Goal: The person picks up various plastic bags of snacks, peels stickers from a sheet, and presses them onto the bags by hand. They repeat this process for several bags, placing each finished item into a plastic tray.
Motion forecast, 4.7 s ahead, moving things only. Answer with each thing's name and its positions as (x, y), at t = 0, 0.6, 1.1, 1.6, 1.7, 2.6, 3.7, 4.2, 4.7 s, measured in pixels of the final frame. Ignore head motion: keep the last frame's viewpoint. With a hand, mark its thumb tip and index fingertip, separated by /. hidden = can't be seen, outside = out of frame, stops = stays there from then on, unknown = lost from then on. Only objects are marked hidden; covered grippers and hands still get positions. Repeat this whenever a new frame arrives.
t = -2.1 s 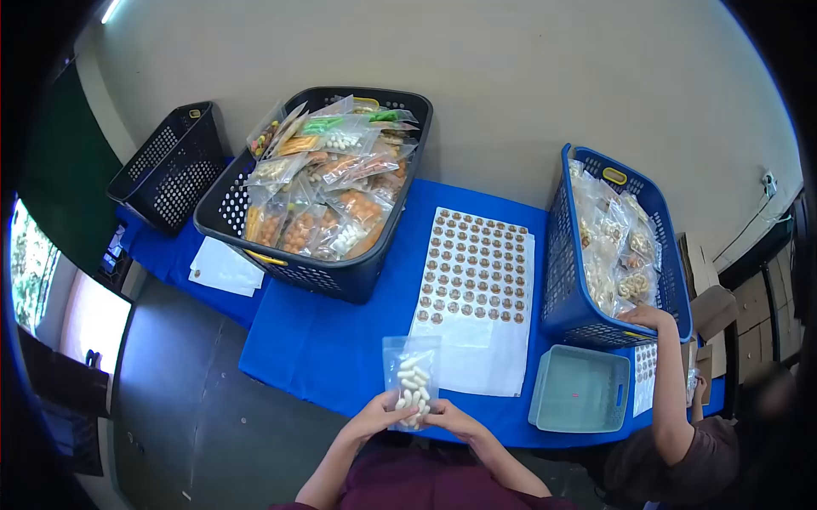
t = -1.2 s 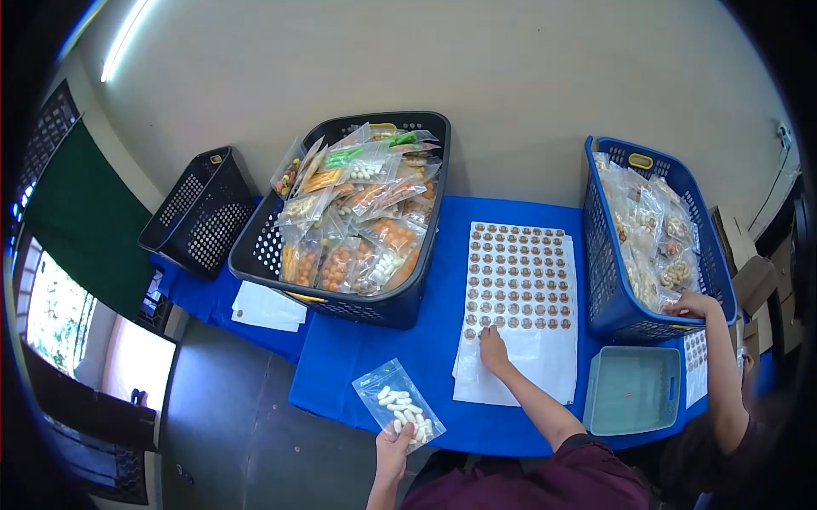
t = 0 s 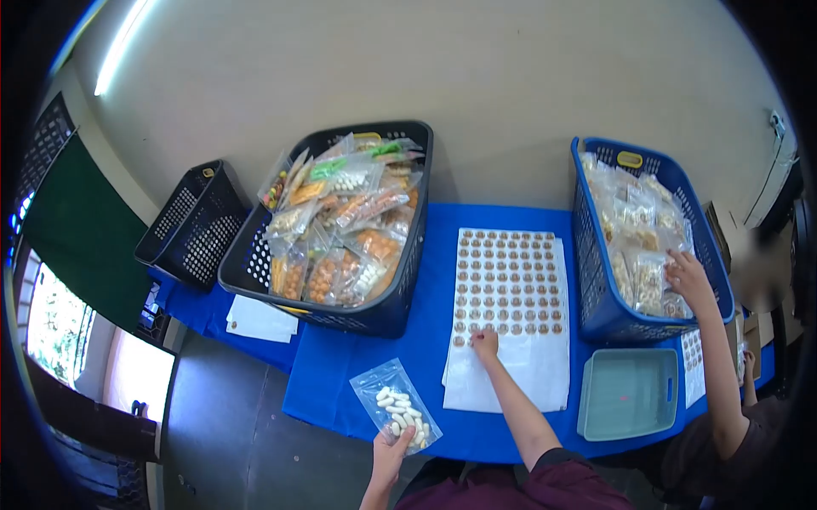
clear bag of white candies: (396, 407) (436, 395) (533, 360) (615, 398) (624, 397) (666, 396) (630, 396) (572, 388) (541, 416)
round brown sticker: (474, 339) (579, 319) (619, 371) (641, 425) (647, 416) (687, 406) (652, 406) (610, 420) (559, 430)
left hand: (412, 428)/(411, 419) (443, 418)/(441, 401) (533, 383)/(534, 363) (609, 408)/(608, 390) (620, 407)/(618, 390) (666, 408)/(662, 388) (627, 404)/(628, 389) (576, 396)/(573, 383) (541, 415)/(539, 409)
right hand: (473, 337)/(473, 336) (589, 321)/(585, 309) (623, 382)/(625, 368) (636, 417)/(636, 405) (637, 411)/(639, 397) (675, 398)/(692, 386) (641, 395)/(636, 388) (581, 406)/(584, 392) (553, 416)/(545, 417)

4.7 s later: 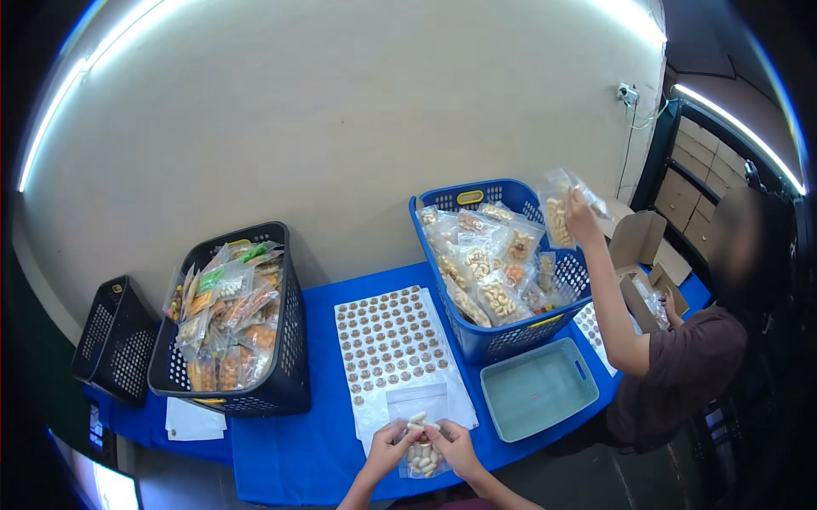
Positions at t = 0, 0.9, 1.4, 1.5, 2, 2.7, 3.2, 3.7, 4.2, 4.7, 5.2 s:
clear bag of white candies: (420, 433) (479, 401) (524, 386) (531, 383) (544, 388) (549, 390) (557, 393) (543, 387) (552, 385) (513, 391) (565, 413)
round brown sticker: (423, 437) (481, 410) (524, 394) (532, 390) (548, 391) (551, 397) (560, 399) (544, 399) hidden hidden hidden
left hand: (419, 433)/(419, 428) (477, 417)/(474, 411) (520, 395)/(518, 392) (524, 392)/(523, 390) (546, 400)/(539, 394) (546, 393)/(542, 392) (541, 378)/(542, 379) (520, 365)/(525, 369) (538, 367)/(539, 371) (503, 351)/(509, 361) (571, 381)/(567, 378)
right hand: (428, 430)/(425, 433) (485, 400)/(479, 400) (529, 396)/(524, 386) (537, 392)/(532, 383) (554, 388)/(546, 384) (558, 399)/(551, 390) (562, 391)/(555, 391) (557, 410)/(554, 388) (563, 392)/(569, 393) (583, 405)/(583, 397) (585, 395)/(589, 391)

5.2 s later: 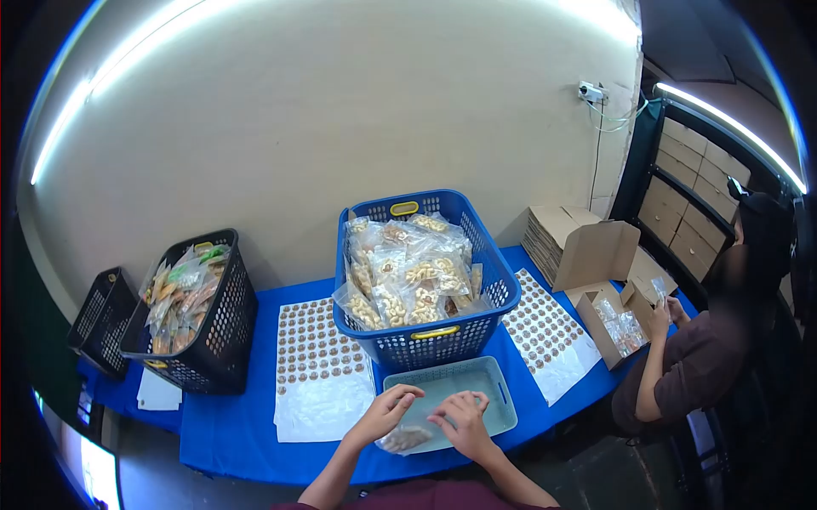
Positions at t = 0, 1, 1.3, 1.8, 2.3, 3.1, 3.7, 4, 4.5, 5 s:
clear bag of white candies: (403, 431) (350, 412) (406, 392) (438, 384) (471, 393) (374, 243) hidden hidden hidden hidden
round brown sticker: hidden (352, 410) (415, 401) (446, 393) (469, 402) (372, 256) hidden hidden hidden hidden
left hand: (415, 399)/(420, 395) (304, 371)/(318, 386) (364, 393)/(388, 383) (439, 404)/(457, 409) (465, 421)/(464, 414) (384, 289)/(392, 283) (350, 303)/(357, 297) (275, 371)/(288, 369) (169, 398)/(171, 393) (148, 350)/(150, 347)
right hand: (432, 418)/(438, 414) (419, 422)/(412, 424) (438, 413)/(426, 410) (460, 431)/(456, 425) (472, 429)/(467, 430) (527, 420)/(533, 410) (526, 410)/(519, 415) (493, 390)/(488, 394) (352, 371)/(352, 359) (318, 390)/(318, 387)

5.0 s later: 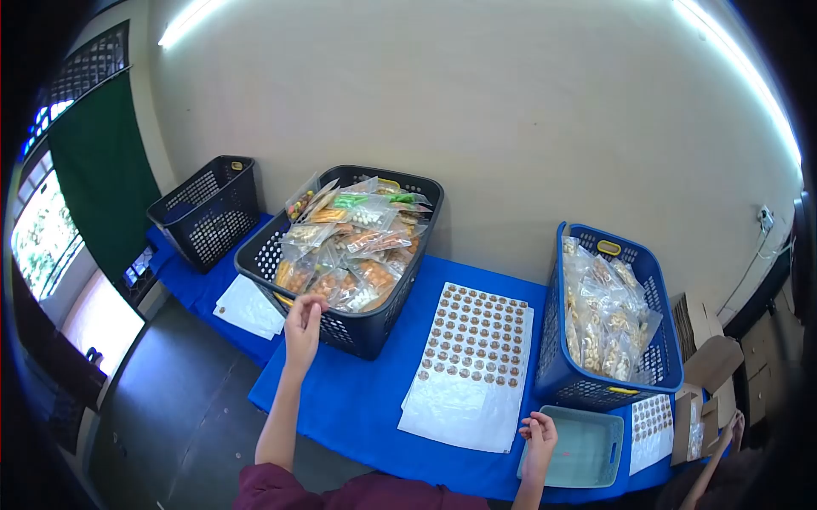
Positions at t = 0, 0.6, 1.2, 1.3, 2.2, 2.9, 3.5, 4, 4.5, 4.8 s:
clear bag of multicolored candies: hidden hidden (375, 234) (410, 292) (420, 382) (403, 381) (371, 383) (361, 378) (373, 382) (376, 381)
left hand: (316, 304)/(321, 300) (348, 288)/(335, 276) (353, 248)/(344, 220) (378, 295)/(370, 264) (405, 364)/(413, 363) (394, 383)/(402, 382) (364, 386)/(374, 383) (352, 380)/(359, 375) (365, 382)/(374, 378) (370, 383)/(380, 379)
right hand: (534, 420)/(532, 415) (517, 443)/(516, 438) (493, 438)/(492, 433) (482, 435)/(482, 429) (440, 418)/(437, 411) (458, 401)/(457, 396) (418, 388)/(429, 371) (419, 387)/(431, 372) (419, 393)/(419, 379) (420, 397)/(417, 385)

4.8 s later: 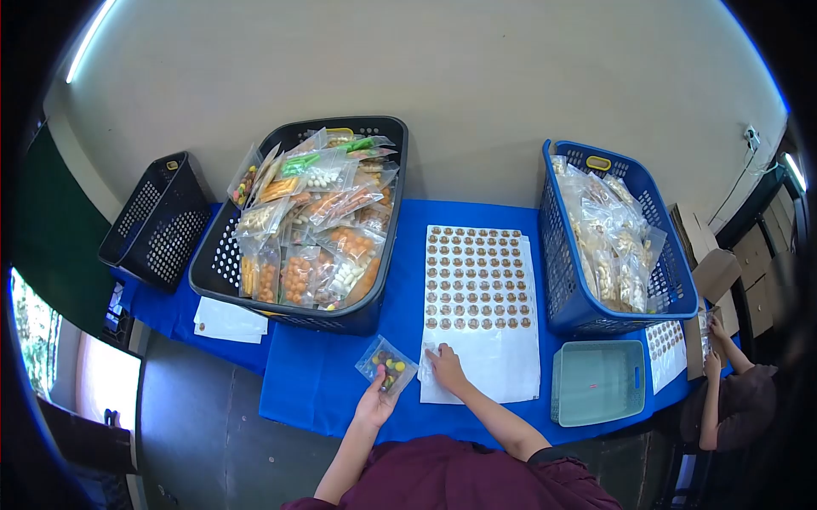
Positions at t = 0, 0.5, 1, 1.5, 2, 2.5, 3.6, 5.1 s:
clear bag of multicolored candies: (386, 366) (419, 381) (500, 386) (547, 384) (604, 378) (626, 396) (646, 402) (647, 395)
round brown sticker: (430, 351) (473, 363) (503, 401) (547, 393) (604, 387) (624, 405) (645, 410) (645, 404)
left hand: (381, 370)/(389, 362) (422, 396)/(424, 386) (488, 395)/(497, 389) (543, 396)/(540, 385) (599, 390)/(598, 382) (619, 412)/(617, 399) (647, 404)/(637, 410) (645, 401)/(641, 393)
right hand: (434, 364)/(428, 352) (477, 367)/(478, 365) (511, 404)/(519, 391) (558, 394)/(562, 383) (617, 389)/(628, 375) (632, 402)/(631, 390) (653, 405)/(648, 397) (651, 397)/(647, 393)

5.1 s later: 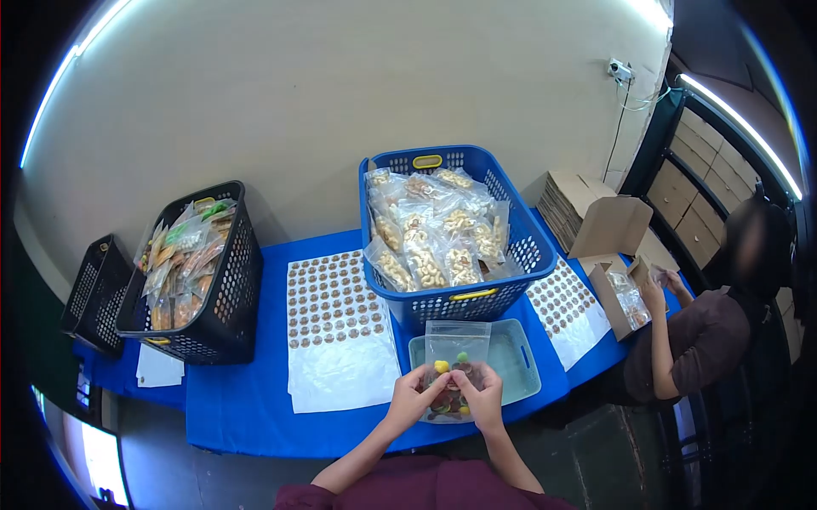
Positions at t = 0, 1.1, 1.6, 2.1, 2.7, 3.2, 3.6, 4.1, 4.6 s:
clear bag of multicolored candies: (453, 371) (461, 374) (463, 379) (437, 396) (328, 380) (448, 411) (479, 399) (379, 346) (442, 378)
left hand: (445, 377)/(447, 370) (458, 379)/(455, 373) (447, 353)/(454, 350) (449, 372)/(452, 369) (298, 338)/(312, 350) (443, 379)/(447, 367) (486, 380)/(478, 381) (340, 315)/(359, 324) (389, 346)/(420, 339)
right hand: (457, 373)/(457, 369) (462, 389)/(467, 374) (465, 395)/(470, 376) (461, 382)/(468, 382) (428, 416)/(428, 410) (467, 407)/(472, 403) (488, 395)/(495, 395) (480, 410)/(482, 410) (484, 404)/(466, 398)

